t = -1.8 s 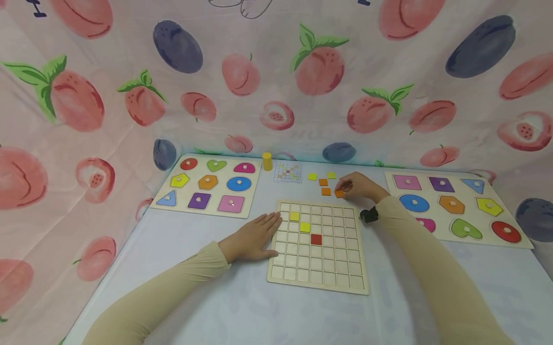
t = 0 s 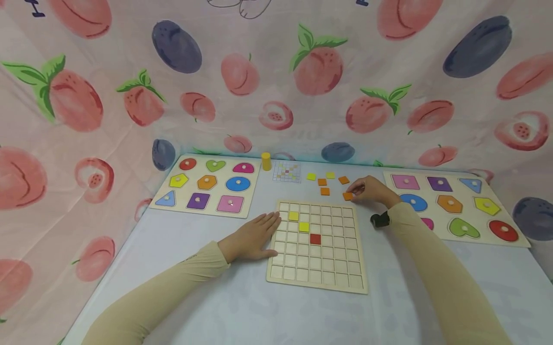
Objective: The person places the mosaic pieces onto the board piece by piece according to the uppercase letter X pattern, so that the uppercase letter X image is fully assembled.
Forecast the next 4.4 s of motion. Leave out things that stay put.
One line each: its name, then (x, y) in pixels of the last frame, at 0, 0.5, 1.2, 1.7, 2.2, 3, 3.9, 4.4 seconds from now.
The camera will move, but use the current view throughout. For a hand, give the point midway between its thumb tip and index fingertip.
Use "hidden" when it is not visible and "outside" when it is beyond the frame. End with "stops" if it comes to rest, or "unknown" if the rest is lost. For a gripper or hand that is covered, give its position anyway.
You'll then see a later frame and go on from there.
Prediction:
orange square mosaic tile: (348, 196) (349, 195) (340, 205) (333, 217) (328, 224) (327, 228) stops
right hand: (351, 197) (352, 196) (343, 207) (336, 218) (331, 225) (329, 230) (331, 228) (332, 217)

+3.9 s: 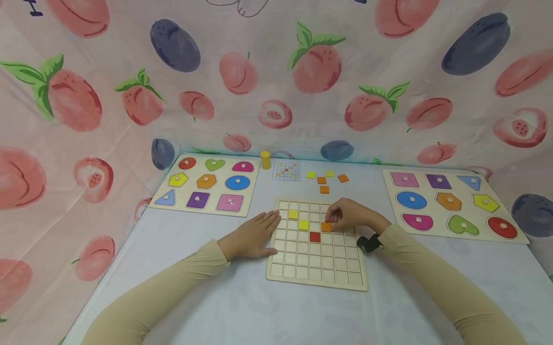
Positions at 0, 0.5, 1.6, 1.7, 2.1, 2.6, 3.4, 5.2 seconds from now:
orange square mosaic tile: (325, 190) (325, 190) (325, 190) (325, 190) (324, 190) (324, 191) (320, 192) (315, 196)
right hand: (330, 226) (331, 215) (330, 190) (329, 190) (329, 191) (328, 192) (321, 194) (317, 196)

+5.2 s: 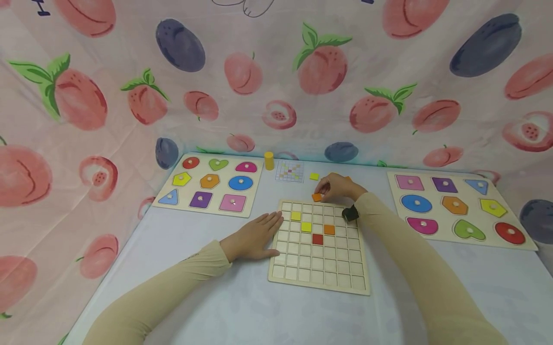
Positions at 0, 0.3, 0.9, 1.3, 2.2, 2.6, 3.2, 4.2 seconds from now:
orange square mosaic tile: (318, 197) (319, 197) (325, 196) (328, 199) (338, 211) (340, 216) stops
right hand: (320, 198) (320, 197) (327, 197) (331, 200) (340, 213) (342, 218) stops

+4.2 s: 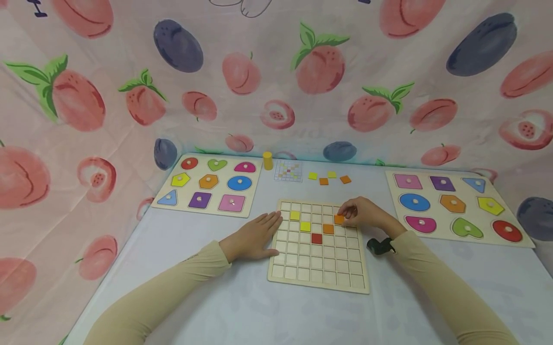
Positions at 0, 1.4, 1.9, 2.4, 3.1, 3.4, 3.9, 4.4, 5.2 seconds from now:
right hand: (341, 220) (351, 188) (350, 176) (348, 176) (346, 183) (345, 186) stops

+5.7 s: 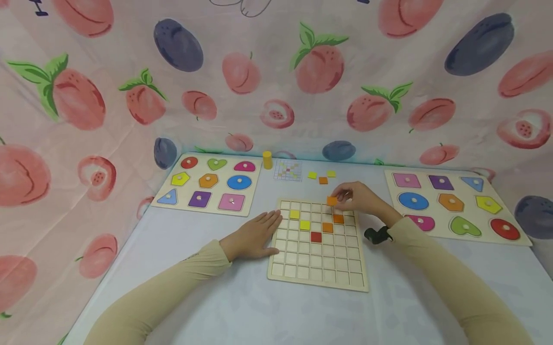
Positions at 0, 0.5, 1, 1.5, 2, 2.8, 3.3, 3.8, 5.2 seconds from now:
orange square mosaic tile: (332, 201) (318, 219) (307, 235) (305, 244) stops
right hand: (333, 203) (321, 220) (310, 237) (307, 245) (308, 245) (308, 244) (311, 232) (324, 200) (328, 178)

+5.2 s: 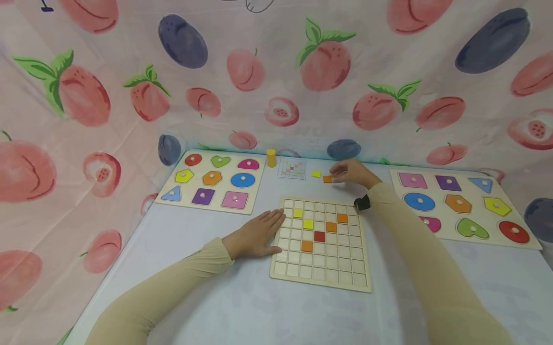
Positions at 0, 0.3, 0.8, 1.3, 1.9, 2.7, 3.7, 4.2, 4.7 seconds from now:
orange square mosaic tile: (327, 179) (327, 179) (324, 182) (320, 186) (321, 186) (322, 186) (323, 192) (315, 211) (306, 235)
right hand: (332, 177) (331, 178) (327, 183) (320, 186) (322, 187) (324, 187) (325, 193) (317, 212) (307, 236)

